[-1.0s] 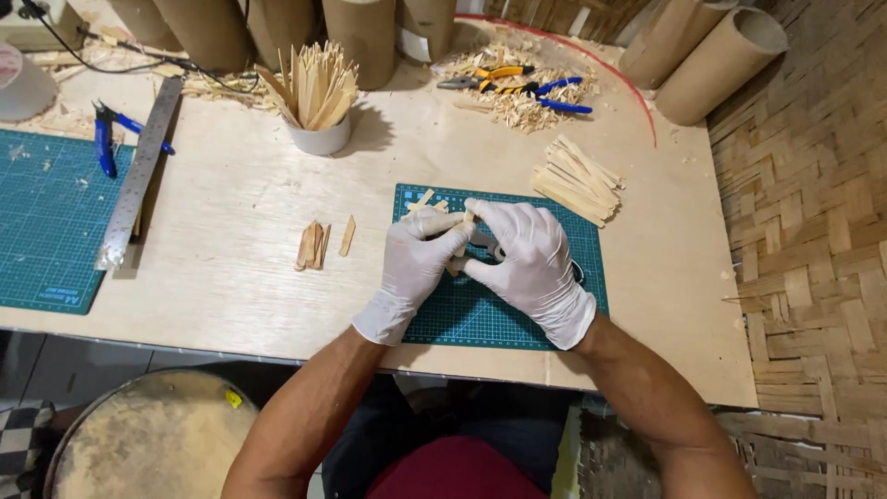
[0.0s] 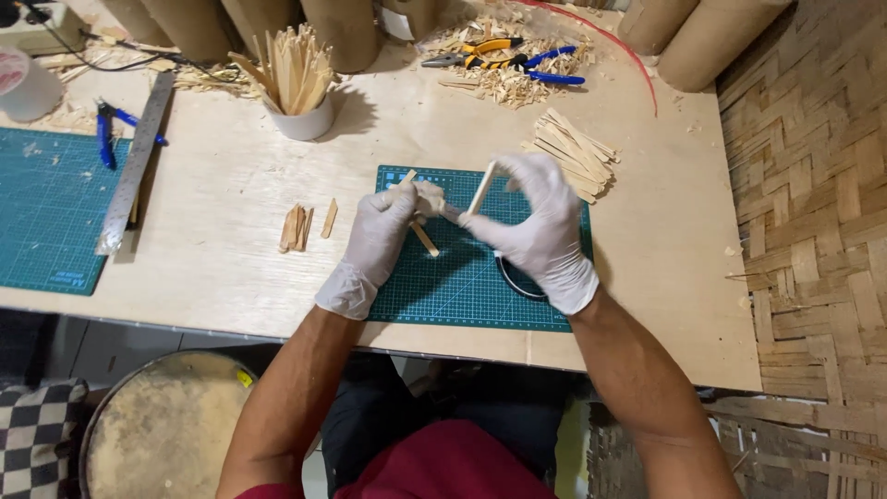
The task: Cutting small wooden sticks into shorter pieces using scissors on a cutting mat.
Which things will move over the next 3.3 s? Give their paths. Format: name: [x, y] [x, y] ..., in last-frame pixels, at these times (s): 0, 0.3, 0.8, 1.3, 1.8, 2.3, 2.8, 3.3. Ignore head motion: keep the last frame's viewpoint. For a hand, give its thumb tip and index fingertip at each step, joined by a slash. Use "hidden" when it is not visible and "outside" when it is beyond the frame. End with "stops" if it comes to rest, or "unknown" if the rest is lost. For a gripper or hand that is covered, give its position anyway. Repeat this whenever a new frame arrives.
short flat wooden stick: [480, 191] [498, 179] [451, 213] [399, 212] stops
left hand: [425, 184]/[436, 207] [410, 174]/[416, 196] [331, 234]/[290, 166] [235, 282]/[334, 201] [313, 324]/[377, 213] [317, 291]/[377, 202] [439, 299]/[432, 248] [444, 294]/[449, 247]
right hand: [468, 215]/[491, 162] [475, 200]/[512, 146] [445, 233]/[459, 191] [390, 223]/[397, 195] [372, 270]/[379, 263] [382, 285]/[386, 283] [383, 295]/[377, 291] [416, 280]/[410, 275]

